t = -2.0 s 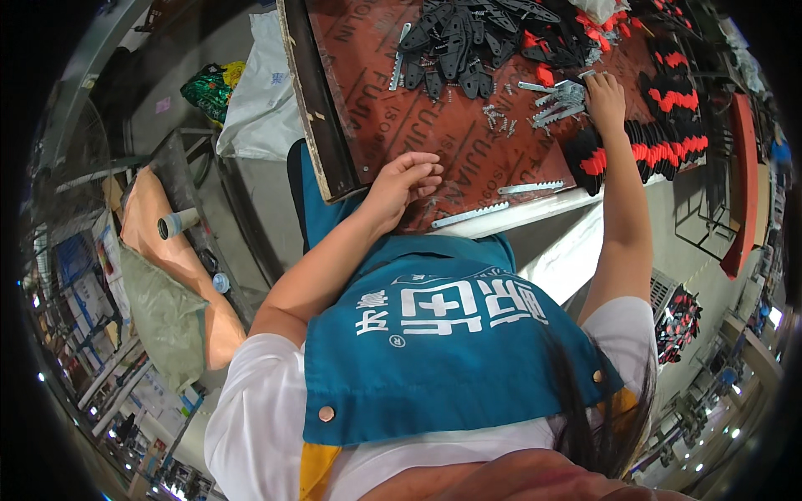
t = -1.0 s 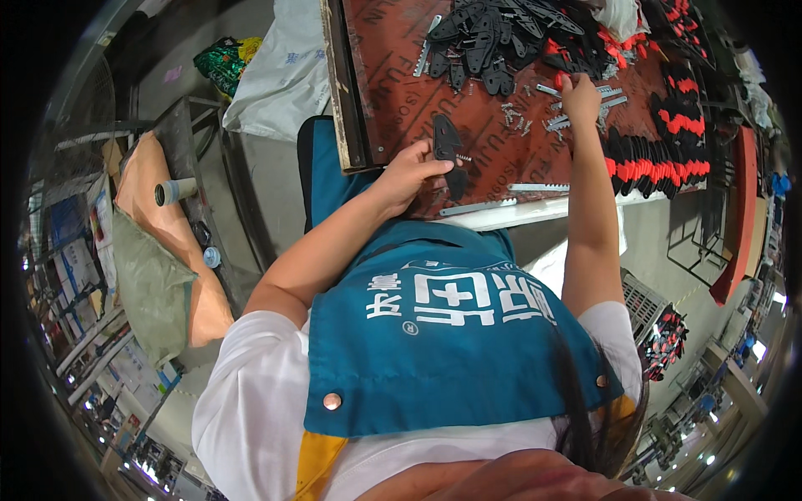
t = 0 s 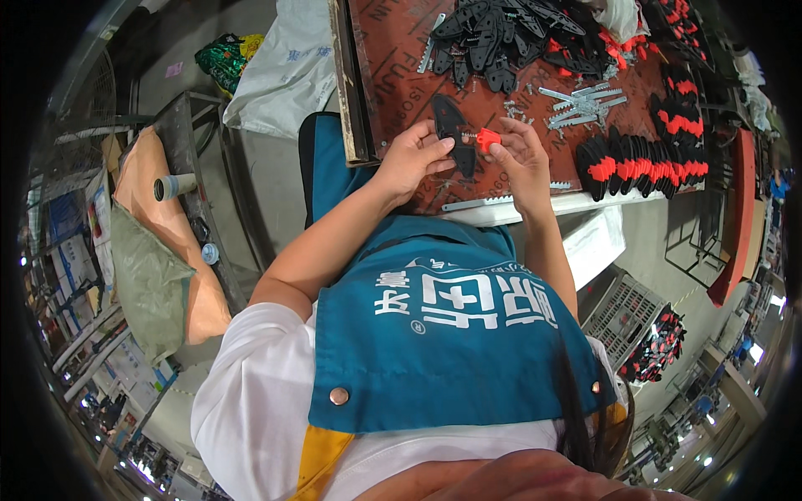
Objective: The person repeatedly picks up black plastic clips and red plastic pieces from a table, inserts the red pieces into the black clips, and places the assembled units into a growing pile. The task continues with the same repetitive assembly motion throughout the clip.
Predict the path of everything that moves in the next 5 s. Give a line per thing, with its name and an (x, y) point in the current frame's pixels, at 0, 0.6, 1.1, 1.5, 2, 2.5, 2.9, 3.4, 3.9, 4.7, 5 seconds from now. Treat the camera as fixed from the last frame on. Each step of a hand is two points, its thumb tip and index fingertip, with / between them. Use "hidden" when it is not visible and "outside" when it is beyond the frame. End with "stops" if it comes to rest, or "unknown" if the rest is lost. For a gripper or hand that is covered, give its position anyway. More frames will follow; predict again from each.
black plastic clip: (454, 135) (460, 155) (478, 150) (587, 173) (581, 177) stops
red plastic piece: (487, 140) (468, 161) (488, 152) (593, 175) stops
bunch of red plastic pieces: hidden hidden hidden hidden (624, 49) (613, 65) (582, 28) (499, 30) (493, 55) stops
bunch of serrated metal strips: (585, 106) (585, 106) (585, 106) (585, 106) (585, 106) (585, 106) (585, 106) (585, 106) (585, 106) (585, 106) (557, 84)
pile of black plastic clips: (490, 38) (490, 38) (490, 38) (490, 38) (490, 38) (490, 38) (490, 38) (423, 44) (415, 54) stops
yellow string: hidden hidden hidden hidden hidden hidden (603, 10) (580, 13) stops
left hand: (450, 141)/(454, 128) (456, 166)/(465, 147) (467, 158)/(479, 151) (461, 155)/(467, 148) (450, 168)/(452, 149) (437, 182)/(443, 155) (440, 177)/(448, 150) (443, 169)/(449, 153) (434, 175)/(446, 165) stops
right hand: (495, 143)/(496, 127) (474, 165)/(475, 151) (473, 169)/(496, 146) (574, 178)/(605, 169) (600, 58)/(615, 67) (613, 43)/(620, 36) (581, 30)/(582, 28) (494, 41)/(504, 34) (603, 72)/(605, 60) (609, 80)/(616, 86) (573, 62)/(580, 70)

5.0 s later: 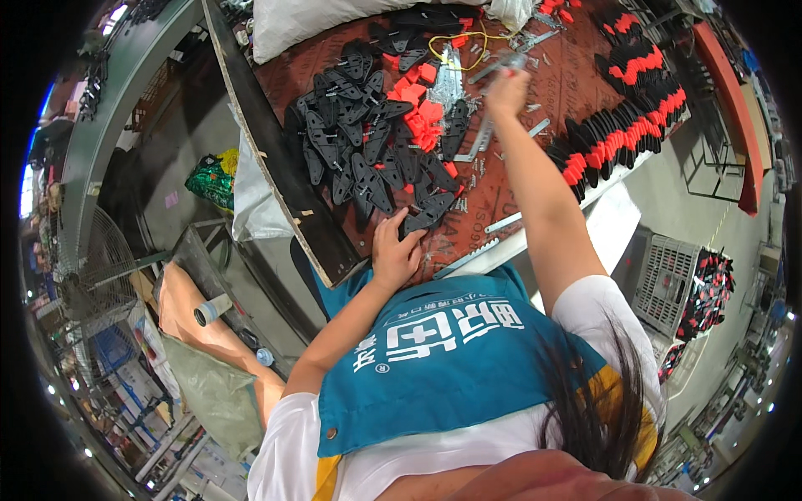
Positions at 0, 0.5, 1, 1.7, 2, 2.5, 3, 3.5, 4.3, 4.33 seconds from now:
black plastic clip: (427, 214) (427, 214) (424, 217) (402, 252) (407, 250) (418, 253) (418, 258) (430, 257) (511, 191) (532, 192)
red plastic piece: hidden hidden (477, 199) (442, 229) (437, 229) (439, 242) (441, 250) (437, 256) (517, 190) (540, 189)
bunch of serrated metal strips: (494, 106) (462, 97) stops
left hand: (416, 246)/(422, 232) (418, 242)/(422, 232) (426, 224)/(410, 197) (402, 233)/(405, 227) (409, 237)/(412, 228) (422, 256)/(417, 236) (422, 259)/(418, 234) (429, 262)/(420, 232) (436, 240)/(434, 221) (433, 239)/(431, 221)
right hand: (502, 69)/(513, 73) (508, 111)/(502, 113) (478, 196)/(473, 186) (447, 226)/(441, 208) (446, 229)/(444, 211) (441, 244)/(440, 230) (448, 248)/(444, 234) (440, 256)/(439, 239) (509, 203)/(525, 185) (520, 203)/(536, 183)

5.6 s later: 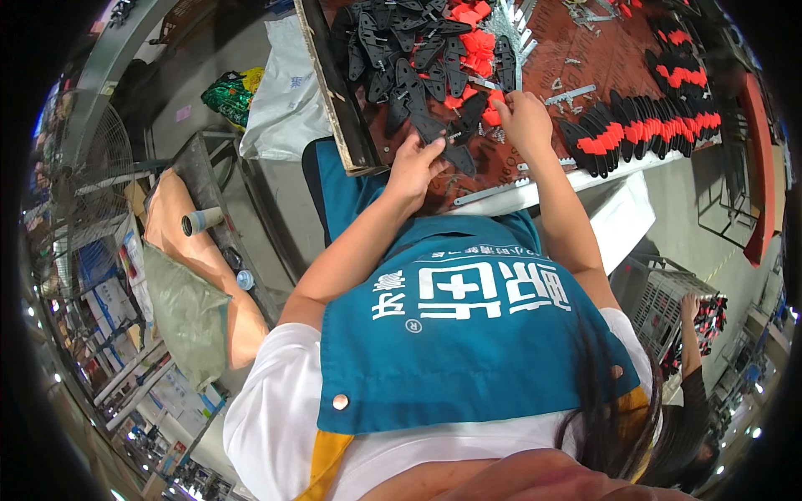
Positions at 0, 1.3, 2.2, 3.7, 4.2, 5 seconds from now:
black plastic clip: (445, 144) (455, 152) (563, 146) stops
red plastic piece: (496, 100) (463, 156) (572, 143) stops
black plastic clip: (471, 115) (471, 115) (468, 117) (446, 141) (456, 141) (493, 156)
red plastic piece: (493, 116) (493, 116) (494, 123) (480, 130) (477, 145) (502, 151)
left hand: (440, 138)/(443, 130) (451, 154)/(454, 140) (464, 144)/(454, 122) (438, 120)/(440, 134) (453, 134)/(444, 138) (485, 160)/(493, 158)
right hand: (499, 104)/(510, 104) (469, 154)/(471, 144) (506, 132)/(498, 113) (487, 134)/(482, 125) (486, 148)/(485, 141) (495, 167)/(506, 136)

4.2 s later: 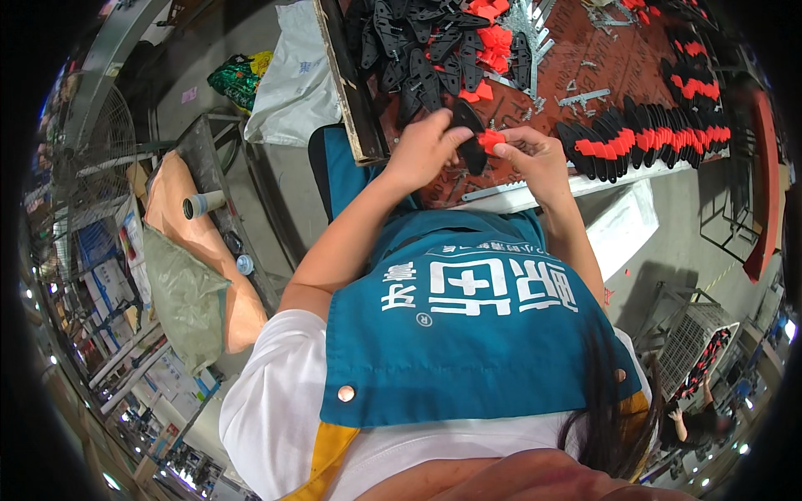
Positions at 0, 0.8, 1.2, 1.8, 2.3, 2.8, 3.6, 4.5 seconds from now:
black plastic clip: (470, 137) (505, 154) (572, 162) (565, 143) (566, 146) stops
red plastic piece: (490, 142) (516, 150) (580, 166) (575, 143) stops
black plastic clip: (520, 60) (520, 60) (520, 60) (520, 60) (519, 55) (470, 121) (445, 124) (457, 118)
red plastic piece: hidden hidden hidden hidden hidden hidden (489, 103) (493, 125)
left hand: (466, 129)/(456, 131) (496, 157)/(504, 156) (541, 194)/(553, 175) (526, 125)/(528, 104) (465, 143)/(472, 138) (470, 113)/(480, 113) (445, 123)/(448, 115) (457, 120)/(457, 107)
right hand: (499, 146)/(498, 138) (506, 165)/(520, 135) (565, 173)/(585, 152) (562, 157)/(582, 137) (515, 80)/(531, 74) (494, 134)/(489, 137) (495, 106)/(499, 104) (500, 135)/(498, 129)

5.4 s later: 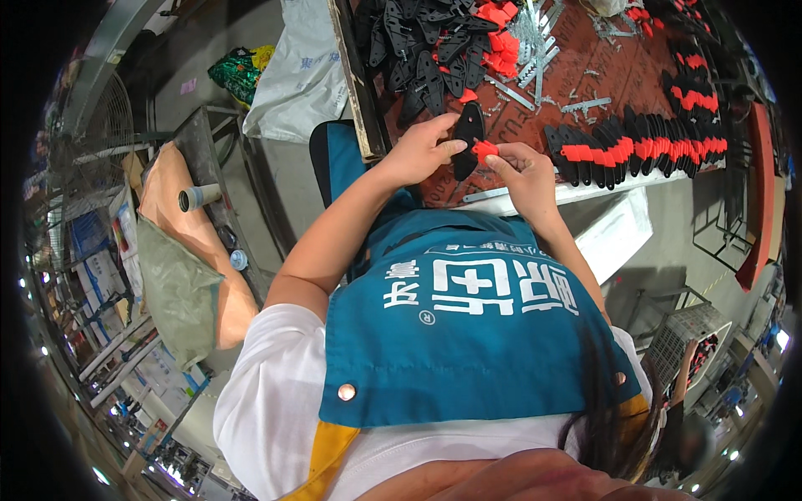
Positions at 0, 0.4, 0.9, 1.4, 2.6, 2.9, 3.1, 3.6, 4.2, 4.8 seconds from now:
black plastic clip: (467, 140) (478, 143) (499, 135) (545, 142) (549, 152) stops
red plastic piece: (484, 150) (491, 155) (499, 134) hidden hidden hidden hidden hidden hidden (560, 155)
black plastic clip: hidden hidden hidden hidden (454, 135) (465, 121) (459, 121) (456, 125) (453, 122) (460, 133)
red plastic piece: hidden hidden hidden hidden (511, 75) (511, 117) (511, 114) (503, 124) (488, 121) (484, 136)
left hand: (467, 145)/(471, 126) (470, 152)/(478, 134) (484, 140)/(493, 134) (469, 141)/(472, 134) (448, 129)/(452, 123) (457, 112)/(464, 104) (451, 111)/(459, 103) (449, 113)/(457, 104) (448, 115)/(450, 103) (458, 134)/(459, 114)
right hand: (491, 156)/(491, 151) (494, 160)/(492, 158) (484, 158)/(511, 130) (527, 138)/(549, 122) (509, 81)/(516, 73) (513, 118)/(512, 104) (510, 121)/(509, 106) (505, 124)/(499, 116) (498, 119)/(498, 103) (489, 141)/(497, 133)

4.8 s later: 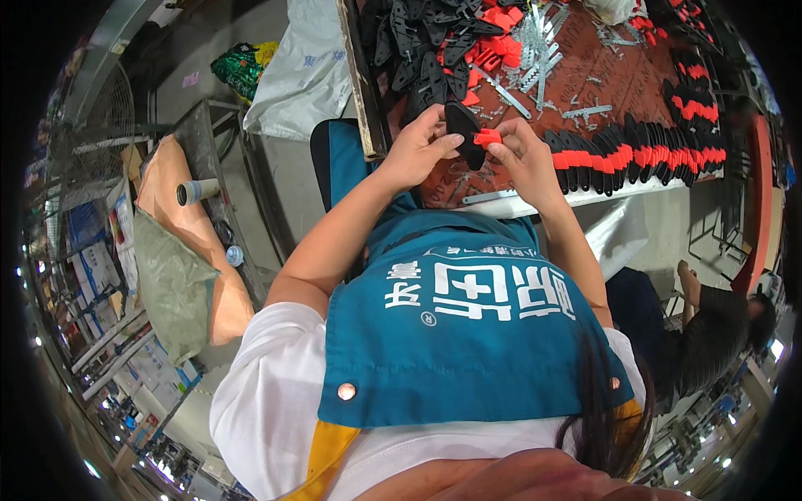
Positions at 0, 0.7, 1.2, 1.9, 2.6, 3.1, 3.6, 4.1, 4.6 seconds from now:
black plastic clip: (465, 134) (489, 139) (534, 147) (543, 161) stops
red plastic piece: (487, 138) (499, 139) (543, 155) (552, 160) stops
black plastic clip: hidden hidden hidden hidden (471, 163) (446, 137) (452, 130) (465, 140) (468, 142)
red plastic piece: hidden hidden hidden hidden (466, 94) (465, 94) (486, 127) (486, 148) (480, 142)
left hand: (460, 136)/(461, 116) (472, 138)/(478, 127) (462, 145)/(458, 133) (455, 142)/(457, 134) (467, 133)/(483, 145) (442, 134)/(449, 133) (447, 132)/(450, 127) (461, 146)/(462, 136) (465, 149)/(469, 145)
right hand: (491, 144)/(498, 136) (480, 159)/(503, 131) (526, 154)/(547, 130) (463, 99)/(473, 82) (498, 156)/(488, 132) (466, 97)/(477, 88) (493, 130)/(488, 122) (490, 152)/(490, 143) (475, 164)/(491, 135)

